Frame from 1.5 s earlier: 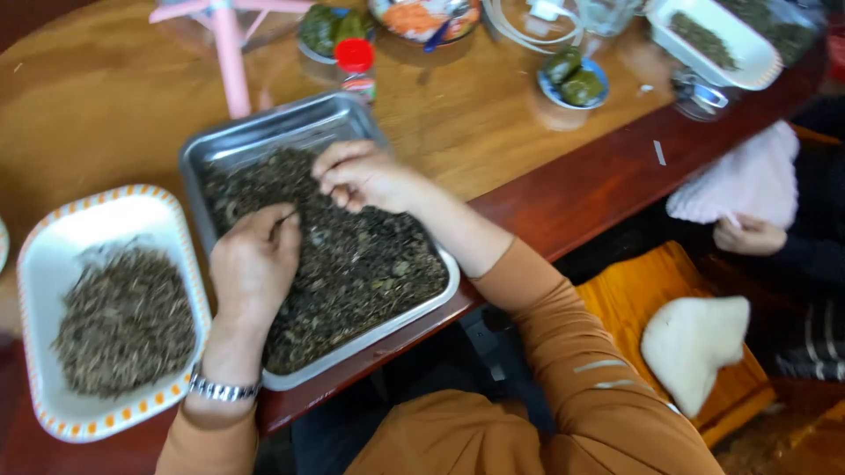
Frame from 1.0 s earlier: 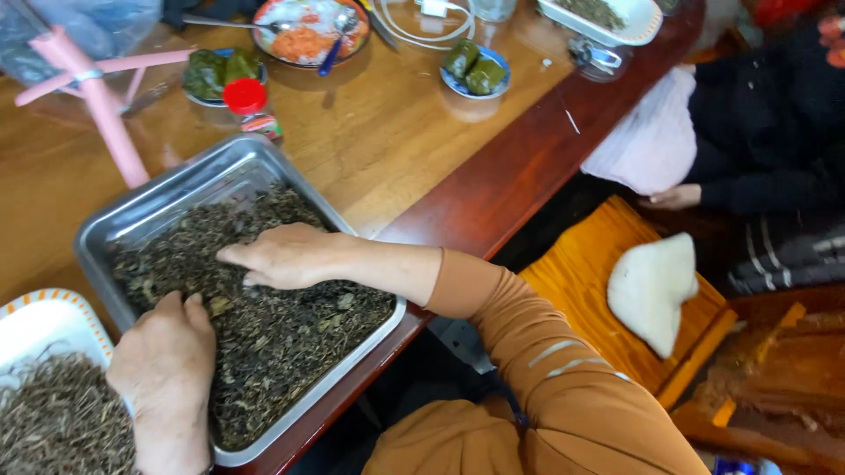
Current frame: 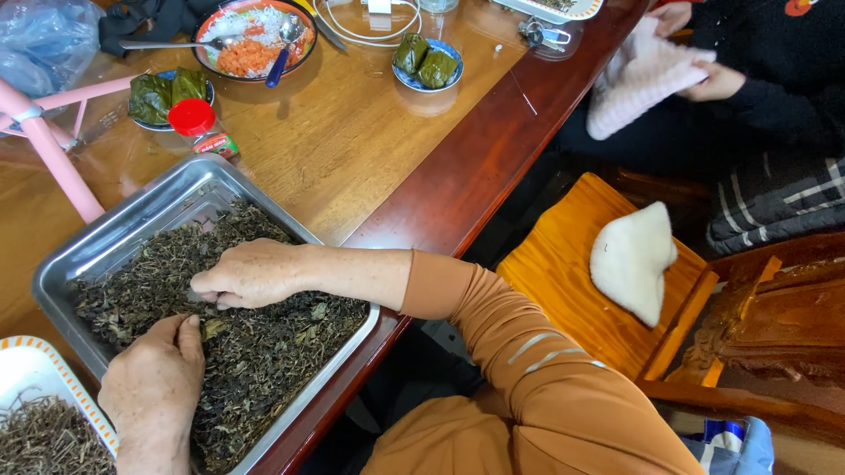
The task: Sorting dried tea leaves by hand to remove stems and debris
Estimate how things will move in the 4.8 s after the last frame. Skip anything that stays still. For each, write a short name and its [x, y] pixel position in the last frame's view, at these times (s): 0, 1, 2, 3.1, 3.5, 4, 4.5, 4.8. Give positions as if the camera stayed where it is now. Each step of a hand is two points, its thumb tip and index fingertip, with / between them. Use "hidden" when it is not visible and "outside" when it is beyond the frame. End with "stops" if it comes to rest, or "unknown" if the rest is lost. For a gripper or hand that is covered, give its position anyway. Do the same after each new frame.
left hand: [191, 318]/[187, 324] [215, 320]/[194, 313] [206, 315]/[199, 308] [197, 305]/[196, 307] [210, 313]/[196, 307] [201, 308]/[189, 300] [200, 307]/[183, 296] [178, 303]/[179, 297]
right hand: [222, 304]/[218, 298] [214, 293]/[214, 291] [187, 297]/[176, 305] [203, 297]/[199, 306] [205, 297]/[204, 304] [199, 297]/[205, 309] [194, 295]/[204, 308] [187, 297]/[200, 309]

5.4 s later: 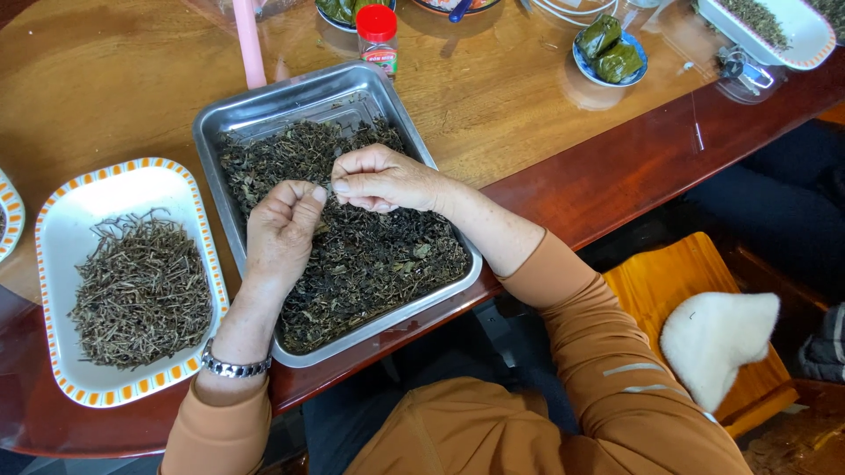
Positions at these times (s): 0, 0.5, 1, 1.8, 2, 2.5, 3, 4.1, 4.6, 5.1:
left hand: [321, 190]/[325, 197] [333, 198]/[331, 194] [333, 208]/[328, 213] [277, 176]/[288, 186] [266, 184]/[277, 181] [276, 192]/[288, 185] [322, 211]/[311, 199] [342, 227]/[348, 221] [340, 231]/[344, 225] [330, 215]/[336, 217]
right hand: [335, 185]/[339, 202] [341, 183]/[336, 194] [343, 185]/[356, 197] [340, 188]/[338, 183] [350, 203]/[342, 204] [341, 183]/[341, 186] [352, 162]/[343, 161] [359, 183]/[363, 185] [355, 202]/[347, 206] [340, 183]/[347, 196]

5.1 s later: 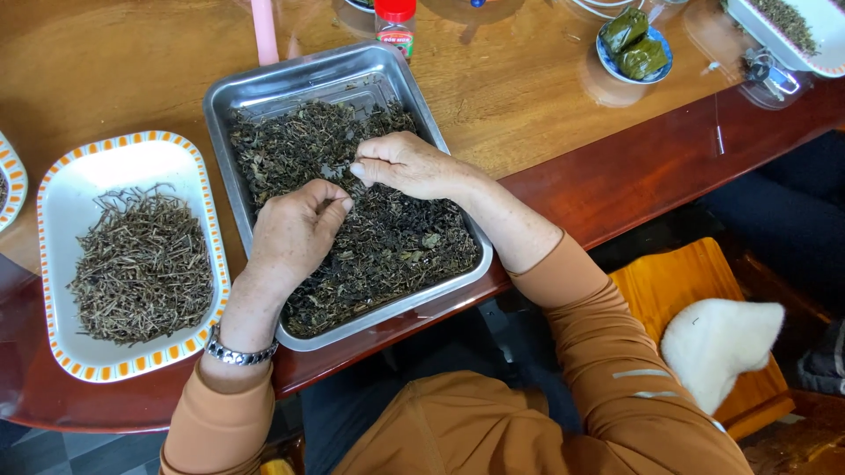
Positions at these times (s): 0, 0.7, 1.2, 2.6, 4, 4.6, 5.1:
steel tray of dried tea leaves: [346, 194] [346, 194] [346, 194] [354, 199] [355, 226] stops
left hand: [339, 201]/[346, 203] [326, 181]/[332, 186] [295, 189]/[297, 184] [286, 188]/[278, 175] [323, 207]/[320, 191] [370, 222]/[359, 198] [366, 212]/[360, 205]
right hand: [351, 168]/[358, 182] [347, 194]/[354, 192] [356, 218]/[350, 215] [406, 111]/[416, 86] [388, 211]/[378, 207] [367, 206]/[365, 200] [367, 213]/[373, 211]

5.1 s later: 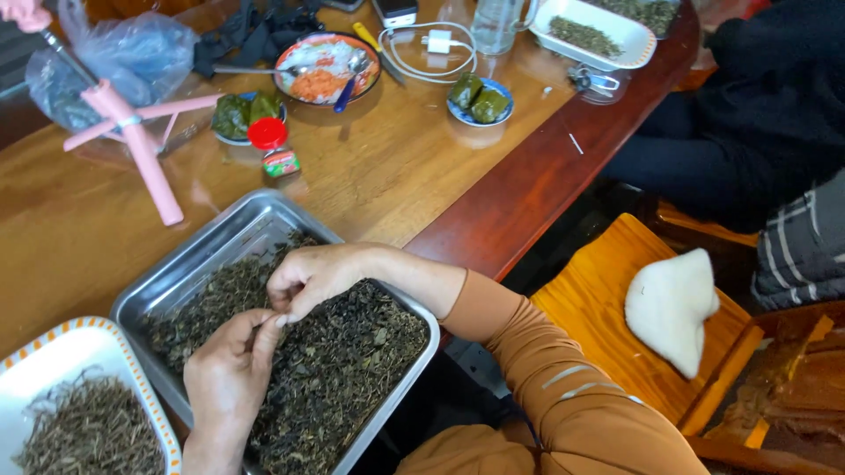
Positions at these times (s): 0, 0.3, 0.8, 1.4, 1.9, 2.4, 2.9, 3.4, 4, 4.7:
left hand: [283, 323]/[277, 317] [280, 322]/[272, 314] [271, 320]/[259, 322] [271, 315]/[260, 318] [281, 318]/[269, 318] [269, 311]/[265, 315] [267, 308]/[264, 316] [241, 316]/[241, 322] [201, 323]/[205, 331] [210, 318]/[215, 337]
right hand: [284, 323]/[291, 318] [291, 324]/[285, 326] [281, 321]/[283, 324] [282, 314]/[282, 322] [285, 324]/[287, 320] [287, 324]/[290, 321] [287, 323]/[295, 321] [284, 322]/[271, 314] [295, 338]/[281, 318] [294, 337]/[280, 317]

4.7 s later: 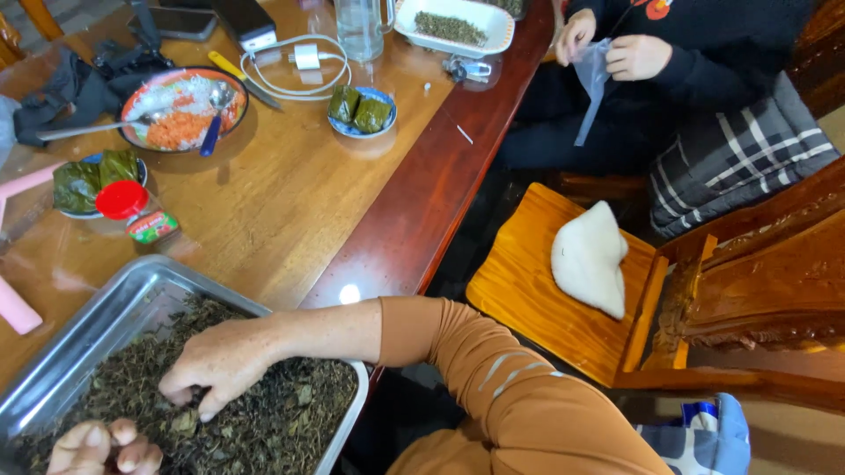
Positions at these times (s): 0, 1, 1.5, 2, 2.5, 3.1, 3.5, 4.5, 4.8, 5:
left hand: [98, 433]/[109, 453] [101, 442]/[100, 422] [108, 441]/[107, 419] [112, 438]/[115, 419] [120, 437]/[118, 416] [114, 440]/[119, 417] [125, 439]/[119, 415] [169, 401]/[144, 397] [197, 403]/[165, 395] [189, 401]/[168, 394]
right hand: [209, 420]/[187, 404] [206, 410]/[202, 399] [205, 409]/[201, 399] [205, 410]/[201, 398] [207, 410]/[201, 397] [206, 409]/[201, 397] [194, 404]/[194, 389] [168, 378]/[173, 374] [172, 393]/[177, 393] [176, 399]/[182, 399]

